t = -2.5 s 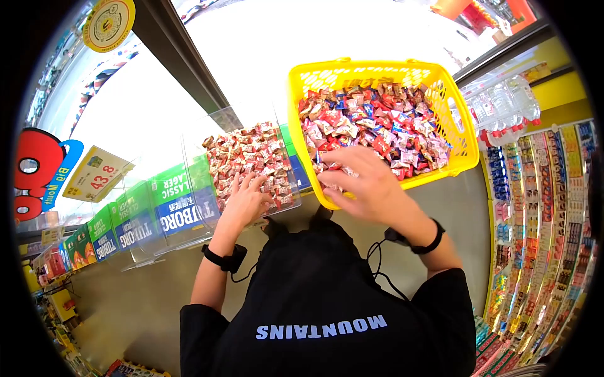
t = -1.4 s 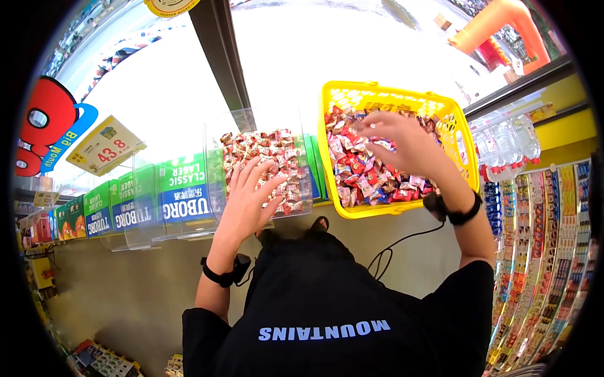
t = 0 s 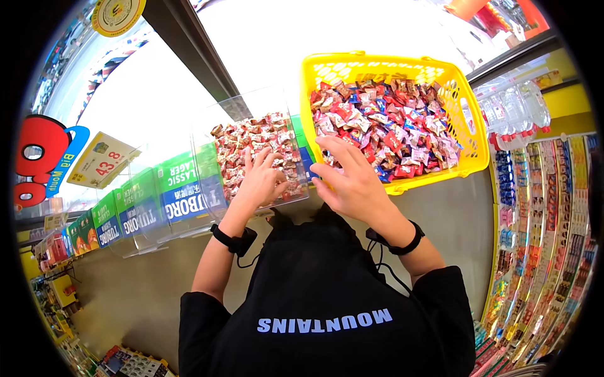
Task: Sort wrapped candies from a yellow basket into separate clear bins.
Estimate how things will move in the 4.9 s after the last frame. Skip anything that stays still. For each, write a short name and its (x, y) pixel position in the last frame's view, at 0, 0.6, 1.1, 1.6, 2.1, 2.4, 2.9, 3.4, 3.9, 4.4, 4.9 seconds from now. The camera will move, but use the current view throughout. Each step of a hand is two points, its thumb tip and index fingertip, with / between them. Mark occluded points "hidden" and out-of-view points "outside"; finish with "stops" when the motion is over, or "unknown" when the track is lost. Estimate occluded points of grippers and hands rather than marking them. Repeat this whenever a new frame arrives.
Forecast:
brown and white wrapped candy: hidden hidden hidden hidden hidden hidden hidden hidden (343, 93) (277, 193) (255, 196)
left hand: (285, 186)/(280, 184) (285, 188)/(283, 177) (293, 196)/(298, 190) (289, 196)/(293, 191) (288, 197)/(290, 192) (284, 198)/(286, 192) (286, 195)/(286, 189) (274, 196)/(275, 190) (260, 201)/(261, 191) (265, 195)/(268, 181) (254, 201)/(253, 190)
right hand: (317, 180)/(319, 169) (319, 180)/(318, 169) (317, 183)/(318, 173) (316, 182)/(317, 172) (317, 182)/(319, 174) (317, 182)/(317, 172) (316, 182)/(319, 173) (364, 145)/(359, 122) (355, 109)/(346, 100) (302, 213)/(286, 201) (265, 212)/(265, 203)

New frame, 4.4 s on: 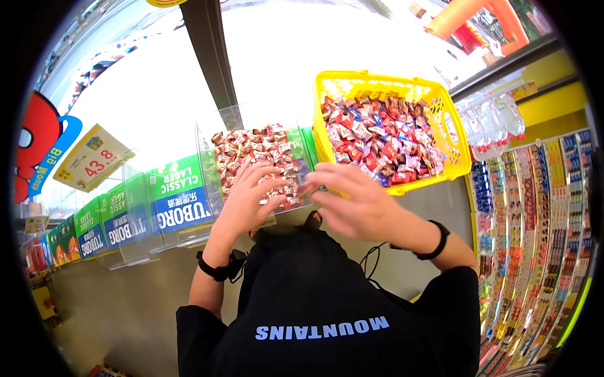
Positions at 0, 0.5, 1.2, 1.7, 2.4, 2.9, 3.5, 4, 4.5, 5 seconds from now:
brown and white wrapped candy: (304, 190) (265, 200) (269, 205) (266, 197) hidden hidden hidden hidden hidden hidden
brown and white wrapped candy: hidden hidden hidden hidden hidden hidden hidden hidden (400, 113) (404, 135)
left hand: (277, 198)/(282, 185) (264, 205)/(263, 195) (261, 212)/(262, 200) (264, 207)/(256, 197) (274, 203)/(267, 188) (282, 174)/(284, 158) (368, 153)/(374, 134) (368, 163)/(373, 147) (372, 164)/(374, 148) (377, 162)/(379, 145)
right hand: (327, 210)/(315, 197) (275, 216)/(276, 207) (281, 206)/(279, 198) (281, 197)/(276, 190) (322, 243)/(320, 238) (400, 197)/(401, 188) (437, 166)/(439, 156) (447, 157)/(445, 137) (402, 123)/(396, 107) (425, 159)/(416, 136)

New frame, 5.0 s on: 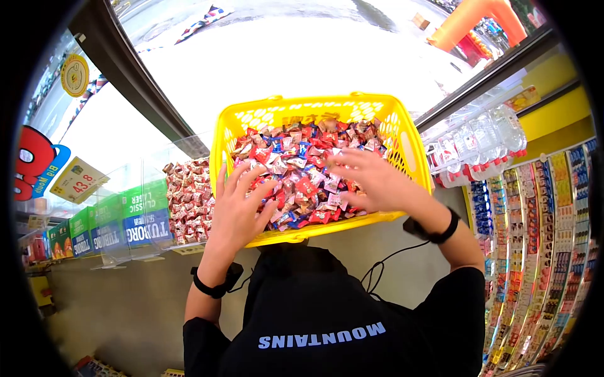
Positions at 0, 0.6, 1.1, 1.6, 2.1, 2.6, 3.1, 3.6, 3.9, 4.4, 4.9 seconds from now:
brown and white wrapped candy: (330, 166) (304, 223) (220, 237) (150, 236) (175, 230) hidden hidden hidden hidden hidden hidden
brown and white wrapped candy: hidden hidden hidden hidden hidden hidden hidden hidden hidden (336, 132) (301, 234)
left hand: (271, 203)/(271, 185) (296, 224)/(295, 211) (214, 243)/(208, 238) (147, 239)/(145, 236) (144, 239)/(142, 232) (149, 234)/(148, 226) (194, 230)/(193, 213) (270, 226)/(268, 196) (268, 224)/(268, 196) (265, 222)/(264, 200) (289, 228)/(301, 218)
right hand: (342, 198)/(328, 170) (323, 242)/(307, 221) (231, 238)/(222, 226) (161, 236)/(154, 226) (178, 232)/(177, 223) (177, 232)/(173, 226) (233, 239)/(223, 225) (342, 216)/(340, 200) (344, 162)/(336, 145) (338, 143)/(330, 126) (318, 256)/(306, 241)

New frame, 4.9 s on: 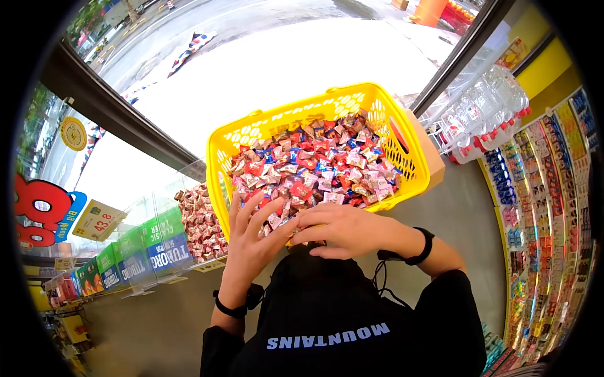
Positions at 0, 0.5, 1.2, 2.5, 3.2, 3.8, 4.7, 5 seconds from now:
brown and white wrapped candy: (293, 236) (295, 236) (202, 274) (201, 245) hidden hidden hidden hidden
left hand: (284, 232)/(291, 220) (289, 240)/(291, 236) (203, 275)/(198, 267) (183, 251)/(178, 234) (211, 245)/(203, 219) (265, 238)/(262, 211) (277, 226)/(270, 201) (276, 225)/(270, 200)
right hand: (313, 255)/(298, 242) (305, 243)/(302, 233) (211, 278)/(206, 271) (205, 249)/(205, 243) (246, 257)/(246, 236) (332, 218)/(328, 201) (361, 133)/(360, 129) (354, 132)/(354, 130)

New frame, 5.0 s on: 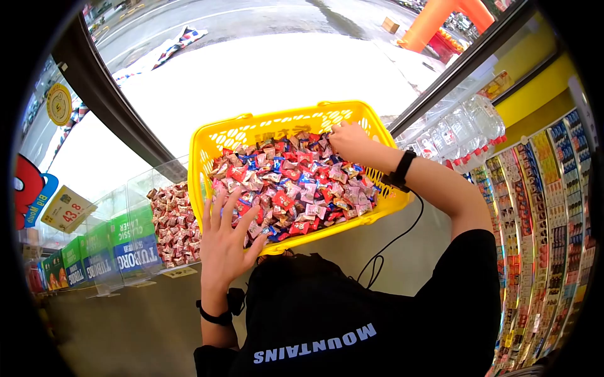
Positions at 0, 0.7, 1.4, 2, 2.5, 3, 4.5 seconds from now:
dark brown wrapped candy: (329, 137) (304, 245) (276, 259) hidden hidden hidden hidden
left hand: (259, 234)/(255, 207) (296, 247)/(299, 229) (270, 261)/(261, 258) (149, 248)/(145, 248) (154, 242)/(149, 229) (183, 238)/(182, 211) (297, 146)/(301, 138)
right hand: (338, 148)/(338, 145) (305, 244)/(301, 237) (279, 258)/(277, 246) (250, 233)/(245, 221) (252, 230)/(250, 219) (246, 242)/(244, 223) (373, 189)/(378, 179)

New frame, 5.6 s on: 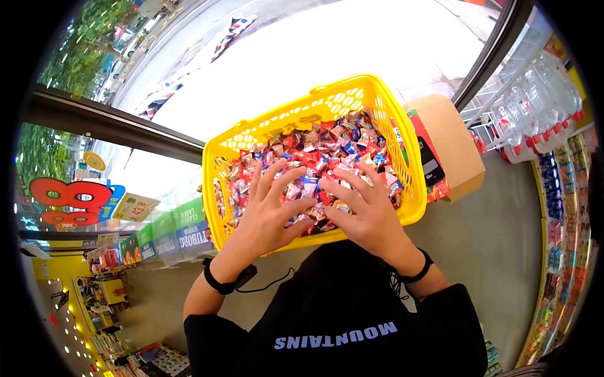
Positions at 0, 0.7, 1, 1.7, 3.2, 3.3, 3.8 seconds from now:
brown and white wrapped candy: (314, 216) (237, 258) (186, 252) (185, 224) hidden hidden hidden
left hand: (309, 220)/(311, 207) (240, 262)/(232, 249) (189, 254)/(180, 247) (188, 233)/(178, 218) (208, 231)/(195, 207) (221, 230)/(207, 203) (251, 228)/(239, 197)
right hand: (335, 215)/(335, 208) (250, 253)/(242, 250) (197, 261)/(182, 244) (190, 225)/(186, 217) (234, 237)/(227, 223) (253, 237)/(246, 219) (296, 211)/(276, 179)

